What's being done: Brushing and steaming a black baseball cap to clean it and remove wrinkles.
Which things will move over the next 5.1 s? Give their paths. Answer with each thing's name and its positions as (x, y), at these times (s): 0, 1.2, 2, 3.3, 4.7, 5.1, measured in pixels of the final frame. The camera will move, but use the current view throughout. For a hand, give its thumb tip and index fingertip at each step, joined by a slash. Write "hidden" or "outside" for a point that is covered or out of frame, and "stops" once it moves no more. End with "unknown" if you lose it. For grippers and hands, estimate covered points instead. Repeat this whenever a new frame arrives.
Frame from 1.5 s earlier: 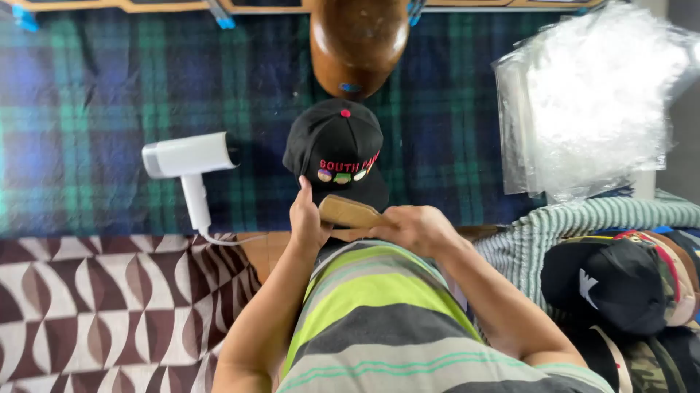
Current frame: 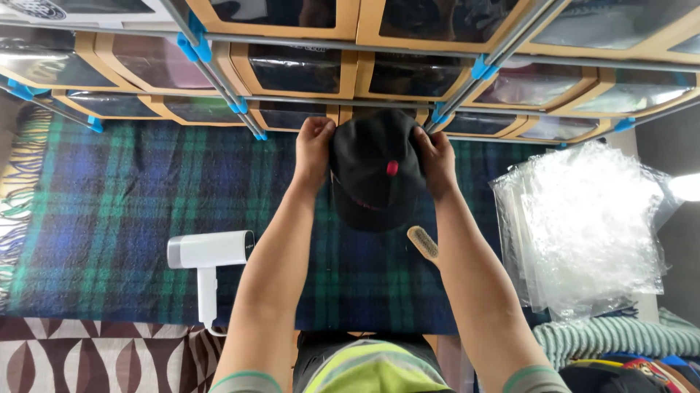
black baseball cap with red button: (377, 169) (378, 247) (373, 253) (371, 246) (368, 247) (369, 241)
left hand: (332, 123)/(330, 121) (330, 224)/(335, 209) (341, 216)/(341, 209) (335, 207)/(336, 193) (353, 194)/(359, 190) (332, 276)/(321, 262)
right hand: (416, 130)/(423, 145) (414, 206)/(412, 193) (406, 219)/(415, 216) (416, 222)/(404, 207) (389, 199)/(383, 190) (431, 266)/(444, 251)

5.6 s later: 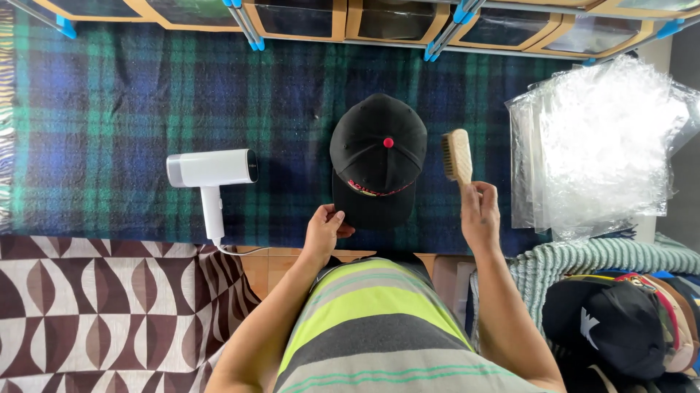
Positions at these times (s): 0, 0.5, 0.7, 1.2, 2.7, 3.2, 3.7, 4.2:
black baseball cap with red button: (377, 160) (377, 162) (378, 161) (374, 160) (376, 164) (375, 163) (371, 164) (391, 139)
wooden brush: (460, 166) (468, 105) (430, 118) (413, 207) (436, 76) (433, 181) (429, 163) (361, 166)
left hand: (340, 212)/(341, 208) (339, 215)/(341, 210) (340, 214)/(340, 209) (338, 213)/(339, 209) (337, 212)/(341, 210) (336, 210)/(340, 210) (334, 211)/(337, 209) (385, 199)/(368, 170)
right hand: (469, 189)/(470, 188) (470, 142)/(483, 129) (449, 146)/(460, 137) (434, 219)/(438, 215) (442, 97)/(453, 104) (437, 200)/(427, 209) (438, 171)/(433, 189) (382, 204)/(385, 188)

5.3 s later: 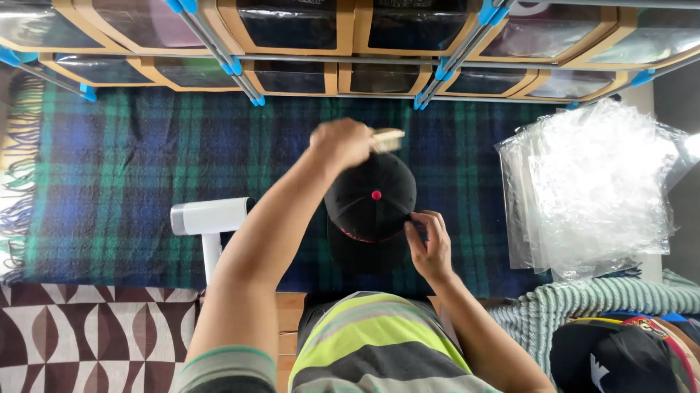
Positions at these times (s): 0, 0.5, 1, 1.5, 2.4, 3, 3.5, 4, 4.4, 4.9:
wooden brush: (381, 141) (311, 160) (304, 197) (293, 226) (275, 231) (327, 159) (425, 207) (415, 218) (342, 274) (374, 285)
left hand: (367, 146)/(370, 149) (303, 165)/(308, 162) (319, 214)/(313, 188) (312, 233)/(301, 216) (332, 227)/(324, 219) (344, 248)/(333, 236) (339, 247)/(333, 237) (339, 244)/(337, 240) (302, 241)/(331, 249) (334, 249)/(336, 251)
right hand: (408, 222)/(413, 215) (411, 196)/(417, 184) (393, 188)/(406, 165) (377, 178)/(392, 149) (329, 268)/(330, 235) (358, 155)/(359, 158) (435, 215)/(431, 219) (431, 232)/(432, 225) (365, 271)/(360, 260) (398, 287)/(393, 277)

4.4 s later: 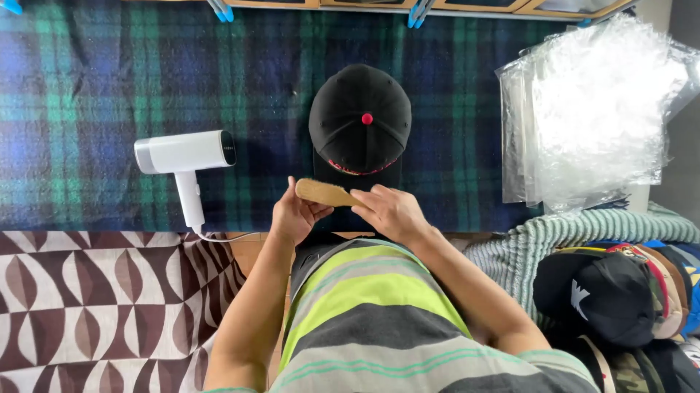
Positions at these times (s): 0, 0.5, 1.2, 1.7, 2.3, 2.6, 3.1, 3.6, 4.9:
black baseball cap with red button: (360, 131) (361, 136) (360, 139) (361, 137) (365, 151) (367, 146) (360, 145) (352, 159) (353, 159)
wooden brush: (331, 194) (366, 212) (450, 128) (427, 129) stops
white handheld steamer: (185, 160) (185, 160) (185, 160) (185, 160) (185, 160) (192, 156) (183, 104) (352, 66) (401, 66)
left hand: (287, 178)/(319, 186) (322, 187)/(324, 190) (321, 186)/(324, 189) (306, 108)/(306, 95) (284, 150)/(264, 137) (206, 184)/(186, 183) (217, 134)/(211, 129) (334, 106)/(311, 81) (362, 91)/(351, 72)
right hand: (355, 205)/(350, 193) (390, 222)/(385, 212) (452, 167)/(457, 150) (413, 93)/(395, 86) (421, 114)/(411, 107) (425, 132)/(414, 131) (413, 132)/(415, 120) (357, 147)/(403, 104) (355, 146)/(408, 104)

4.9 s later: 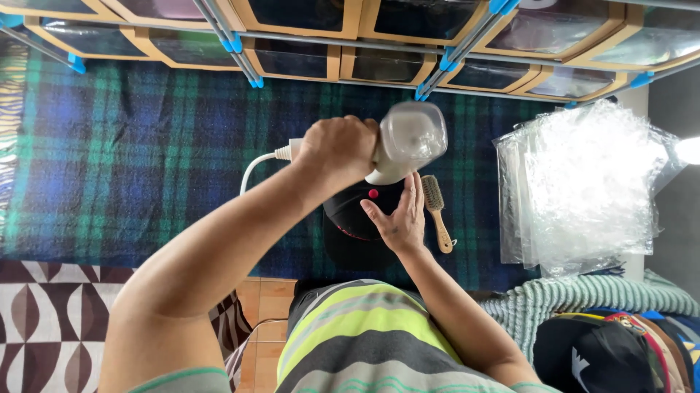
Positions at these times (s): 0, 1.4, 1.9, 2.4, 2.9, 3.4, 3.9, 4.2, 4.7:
black baseball cap with red button: (359, 216) (363, 204) (363, 203) (362, 203) (366, 204) (367, 210) (366, 213) (367, 206) (362, 203)
white handheld steamer: (405, 144) (292, 141) (280, 196) (279, 214) (278, 203) (326, 172) (358, 150) (301, 175) (279, 197)
left hand: (370, 162)/(362, 144) (293, 165)/(282, 172) (291, 216)/(286, 218) (292, 234)/(287, 238) (288, 207)/(281, 214) (316, 207)/(297, 182) (334, 167)/(322, 162) (294, 206)/(279, 195) (291, 214)/(287, 220)
right hand: (361, 205)/(411, 171) (384, 185)/(404, 157) (386, 186)/(405, 158) (386, 185)/(405, 158) (385, 184)/(404, 158) (394, 180)/(404, 157) (402, 179)/(407, 157) (400, 178)/(405, 157) (390, 190)/(407, 167)

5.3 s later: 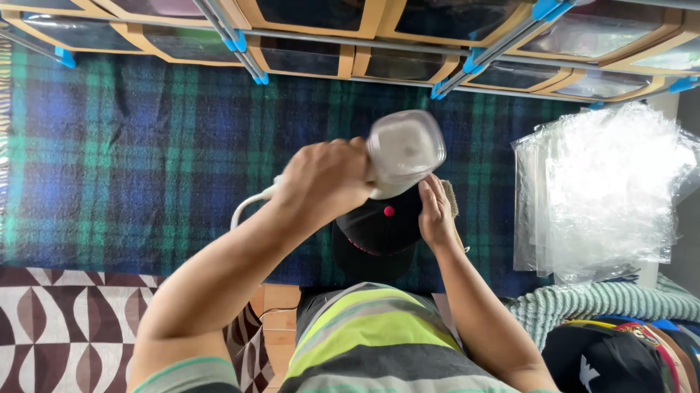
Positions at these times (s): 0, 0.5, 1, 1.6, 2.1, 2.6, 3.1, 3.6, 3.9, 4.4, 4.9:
white handheld steamer: (401, 155) (319, 133) (282, 242) (489, 196) (428, 139) (395, 170) (445, 122) (476, 182) (418, 175) (469, 187) (467, 210)
left hand: (363, 180)/(356, 165) (311, 157)/(294, 163) (308, 265)/(303, 265) (378, 156)/(381, 143) (374, 150)/(374, 149) (361, 168)/(371, 153) (369, 148)/(370, 144) (377, 152)/(377, 149) (372, 152)/(373, 150) (377, 151)/(374, 148) (389, 153)/(389, 149)
right hand: (422, 181)/(418, 166) (426, 181)/(417, 162) (382, 274)/(381, 265) (483, 233)/(496, 256) (433, 179)/(443, 163) (413, 209)/(422, 175) (462, 137)/(466, 139) (480, 211)/(480, 210) (426, 208)/(442, 181) (476, 201)/(468, 207) (455, 242)/(469, 257)

